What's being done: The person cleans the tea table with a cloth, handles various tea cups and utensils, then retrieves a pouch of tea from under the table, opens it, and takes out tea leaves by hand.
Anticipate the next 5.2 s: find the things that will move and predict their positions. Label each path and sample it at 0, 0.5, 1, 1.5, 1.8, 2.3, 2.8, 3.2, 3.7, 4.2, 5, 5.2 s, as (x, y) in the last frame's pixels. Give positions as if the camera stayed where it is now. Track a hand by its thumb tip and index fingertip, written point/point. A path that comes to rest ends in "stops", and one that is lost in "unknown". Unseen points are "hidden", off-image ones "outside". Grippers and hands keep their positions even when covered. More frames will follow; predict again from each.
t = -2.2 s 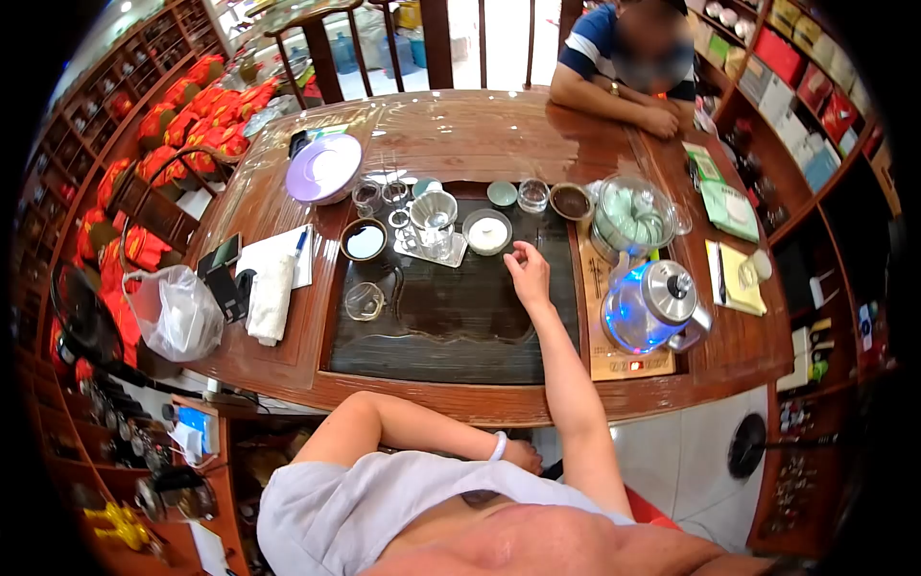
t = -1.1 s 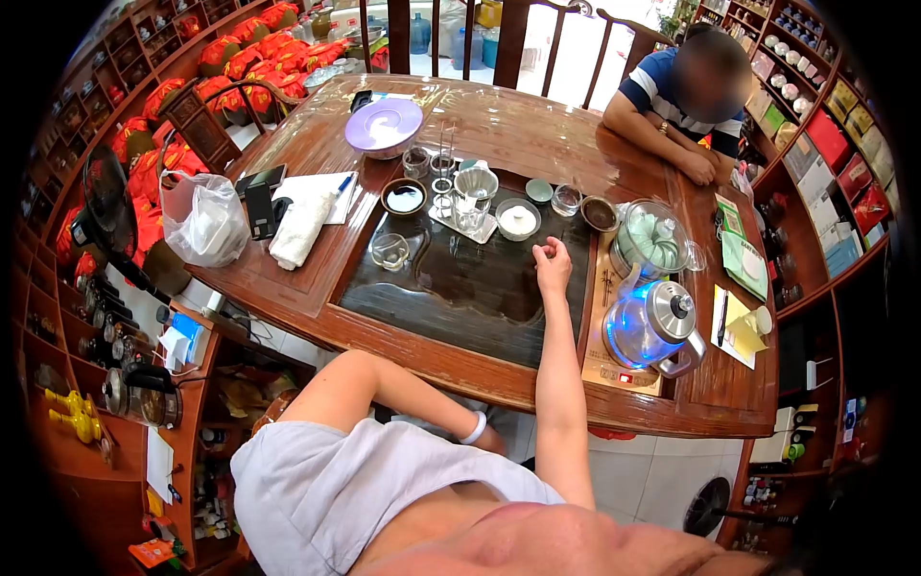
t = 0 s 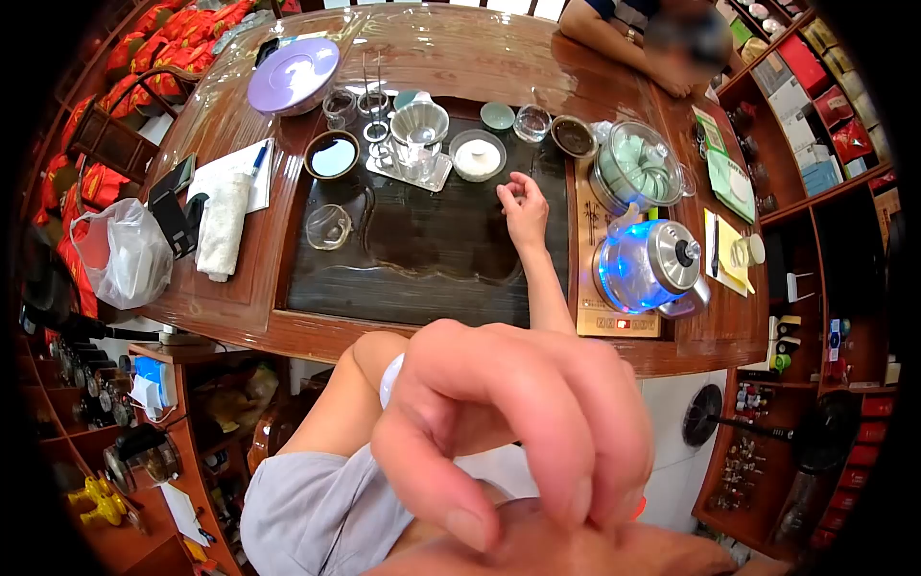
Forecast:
brown ceramic tea bowl: (573, 137) (573, 137) (573, 137) (573, 137) (573, 137) (573, 137) (575, 137) (569, 155) (521, 214) (493, 220) (480, 221) (484, 222)
left hand: (484, 538)/(573, 515) (589, 492)/(588, 489) (656, 408)/(679, 401) (526, 260)/(542, 295) (303, 360)/(373, 420) (208, 513)/(267, 482) (132, 340)/(174, 427) (362, 136)/(406, 152) (491, 207)/(492, 208) (471, 226)/(489, 216) (462, 225)/(474, 215) (469, 229)/(476, 220)
right hand: (499, 189)/(511, 179) (500, 189)/(512, 178) (501, 191)/(513, 180) (501, 189)/(515, 178) (502, 191)/(514, 181) (530, 177)/(530, 175) (572, 146)/(563, 153) (568, 171)/(559, 176) (532, 234)/(523, 243) (504, 226)/(512, 235) (497, 230)/(499, 238) (506, 228)/(506, 237)

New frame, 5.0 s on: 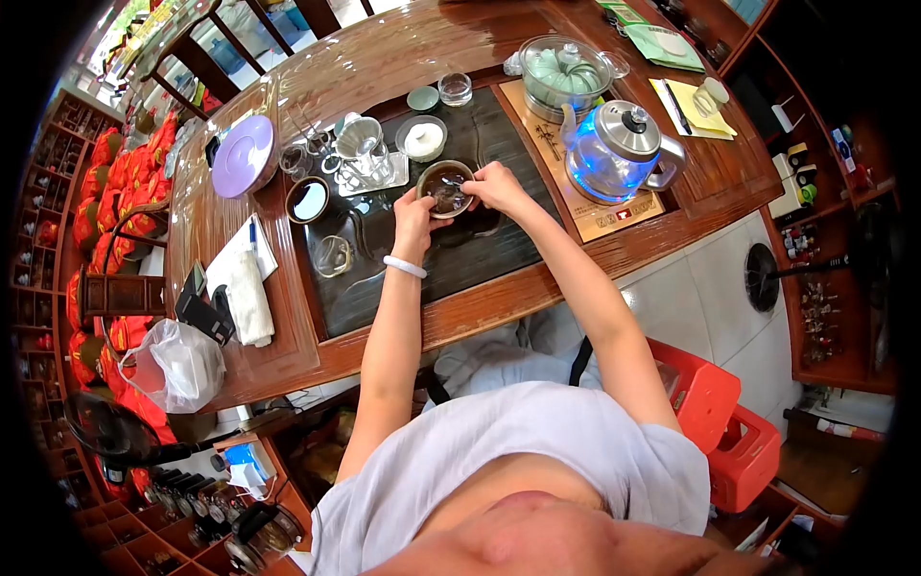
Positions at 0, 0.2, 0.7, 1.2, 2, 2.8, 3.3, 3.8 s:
brown ceramic tea bowl: (446, 189) (450, 188) (453, 196) (444, 181) (450, 187) (453, 171) (444, 178) (462, 169)
left hand: (434, 200)/(440, 186) (442, 199)/(444, 190) (438, 194)/(444, 194) (434, 190)/(441, 195) (435, 192)/(442, 194) (404, 185)/(406, 179) (383, 186)/(353, 190) (383, 186)/(351, 176)
right hand: (465, 189)/(471, 195) (471, 183)/(476, 191) (455, 186)/(464, 173) (458, 171)/(466, 173) (463, 176)/(472, 185) (477, 169)/(471, 176) (471, 179)/(468, 164) (487, 169)/(483, 155)

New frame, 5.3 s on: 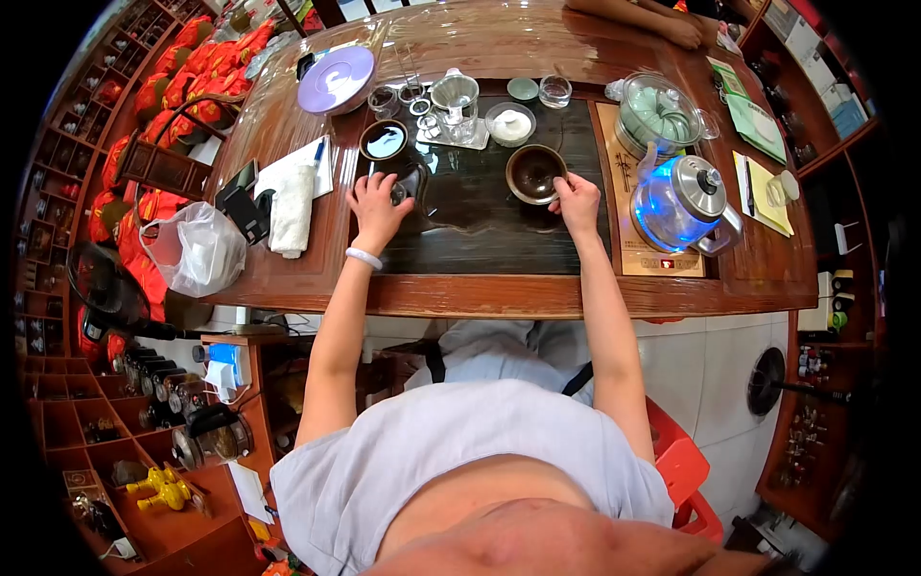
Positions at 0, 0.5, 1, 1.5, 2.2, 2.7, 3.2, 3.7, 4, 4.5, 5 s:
brown ceramic tea bowl: (535, 174) (524, 178) (529, 170) (480, 166) (463, 167) stops
left hand: (408, 203)/(393, 178) (413, 188)/(389, 168) (427, 167)/(417, 178) (417, 163)/(412, 171) (416, 164)/(412, 161) (416, 176)/(422, 164) (418, 177)/(430, 175) (416, 177)/(424, 167) (413, 176)/(420, 165) (419, 176)/(424, 166) (426, 174)/(424, 166)
right hand: (560, 177)/(551, 180) (543, 183)/(544, 200) (546, 179)/(541, 194) (496, 170)/(497, 184) (511, 174)/(509, 171) (568, 187)/(557, 185) (565, 192)/(552, 187) stops

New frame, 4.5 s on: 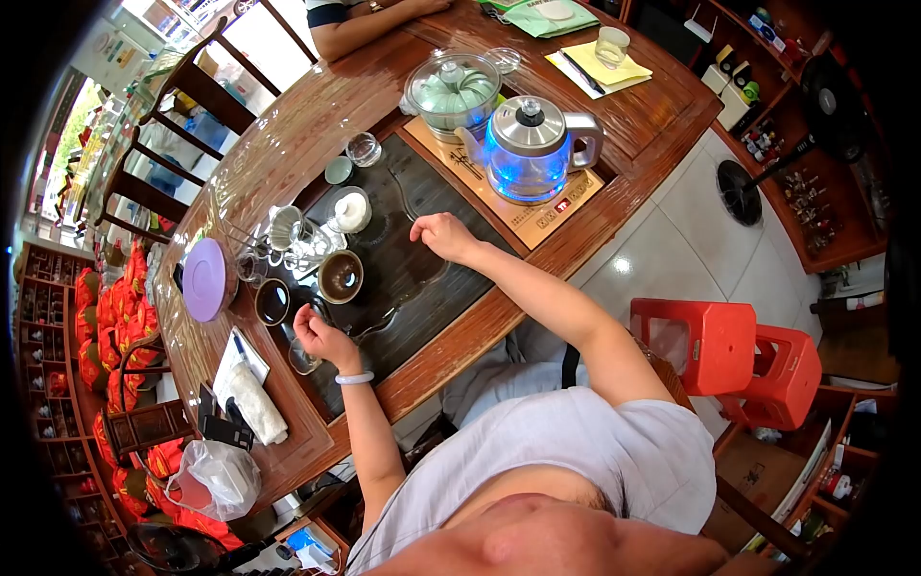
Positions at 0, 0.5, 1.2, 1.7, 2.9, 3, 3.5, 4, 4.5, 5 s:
white cloth: (258, 405) (258, 405) (258, 405) (258, 405) (258, 405) (258, 405) (258, 405) (258, 405) (244, 400) (312, 346)
left hand: (310, 317)/(307, 307) (313, 312)/(307, 306) (316, 309)/(312, 305) (315, 309)/(311, 305) (315, 311)/(309, 309) (315, 311)/(309, 310) (317, 312)/(309, 310) (258, 376)/(233, 377) (248, 408)/(232, 404) (290, 359)/(288, 344)
right hand: (424, 232)/(415, 237) (424, 233)/(415, 238) (424, 235)/(416, 238) (423, 231)/(413, 235) (419, 221)/(413, 210) (417, 222)/(412, 211) (420, 219)/(415, 208) (419, 219)/(414, 207) (420, 219)/(415, 206) (400, 243)/(393, 228)

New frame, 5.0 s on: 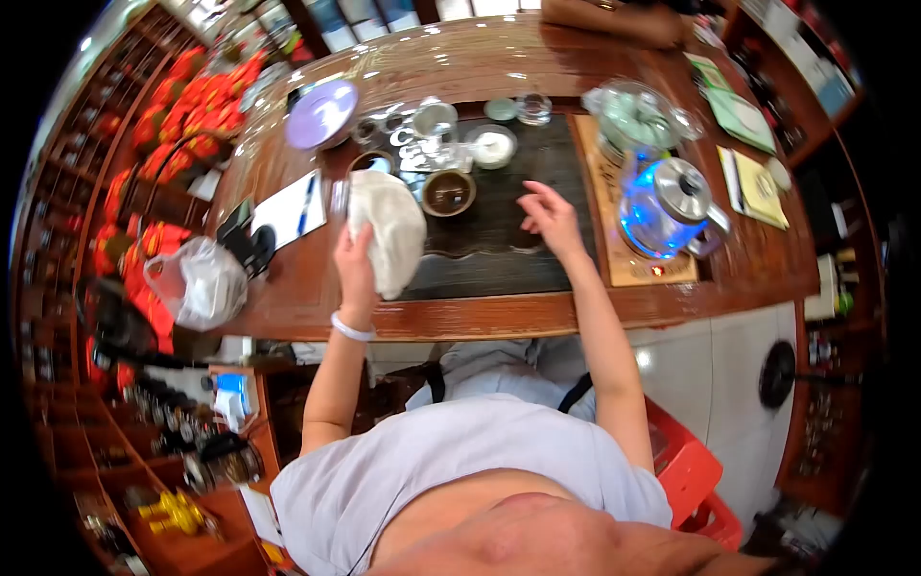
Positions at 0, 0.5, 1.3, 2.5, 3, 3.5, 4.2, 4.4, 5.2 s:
white cloth: (389, 230) (553, 221) (569, 167) (537, 242) (499, 230) (289, 280) (284, 274) (289, 276) (306, 282)
left hand: (367, 225)/(372, 213) (526, 235)/(531, 221) (505, 227)/(512, 224) (537, 249)/(535, 221) (487, 240)/(494, 216) (268, 294)/(242, 269) (293, 306)/(286, 283) (287, 293)/(286, 284) (302, 309)/(287, 299)
right hand: (525, 203)/(525, 187) (552, 193)/(563, 173) (557, 127)/(559, 127) (553, 209)/(552, 201) (564, 212)/(557, 210) (526, 232)/(528, 222) (521, 235)/(519, 234) stops

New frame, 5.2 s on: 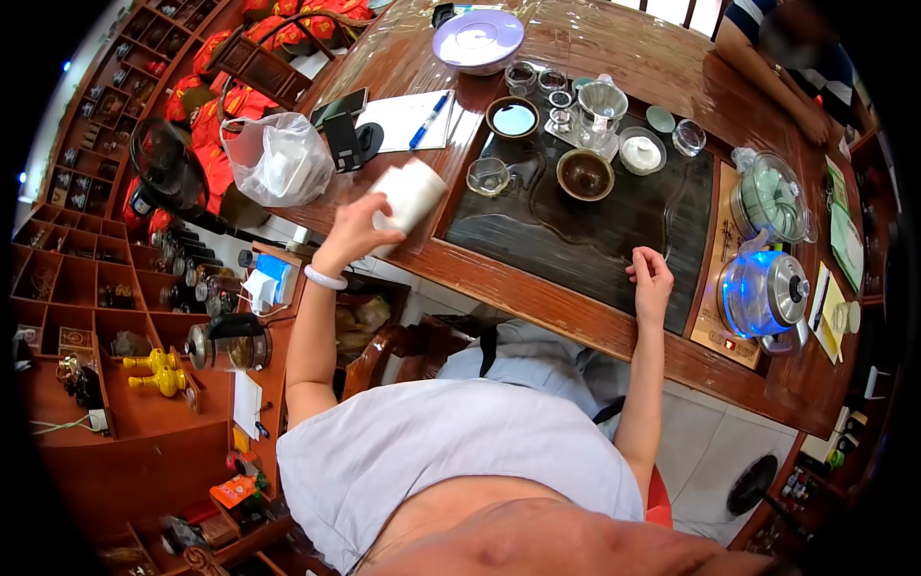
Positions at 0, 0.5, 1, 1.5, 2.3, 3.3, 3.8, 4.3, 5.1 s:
white cloth: (404, 200) (406, 208) (412, 224) (415, 232) (409, 215) (409, 201) (409, 198) (456, 95) (431, 119)
white notepad: (406, 122) (406, 122) (406, 122) (406, 122) (406, 122) (406, 122) (406, 122) (406, 122) (383, 143)
left hand: (393, 227)/(381, 211) (390, 227)/(380, 208) (414, 278)/(407, 262) (393, 232)/(387, 226) (413, 266)/(427, 243) (421, 221)/(426, 190) (416, 207)/(424, 179) (464, 112)/(463, 91) (427, 132)/(430, 111)

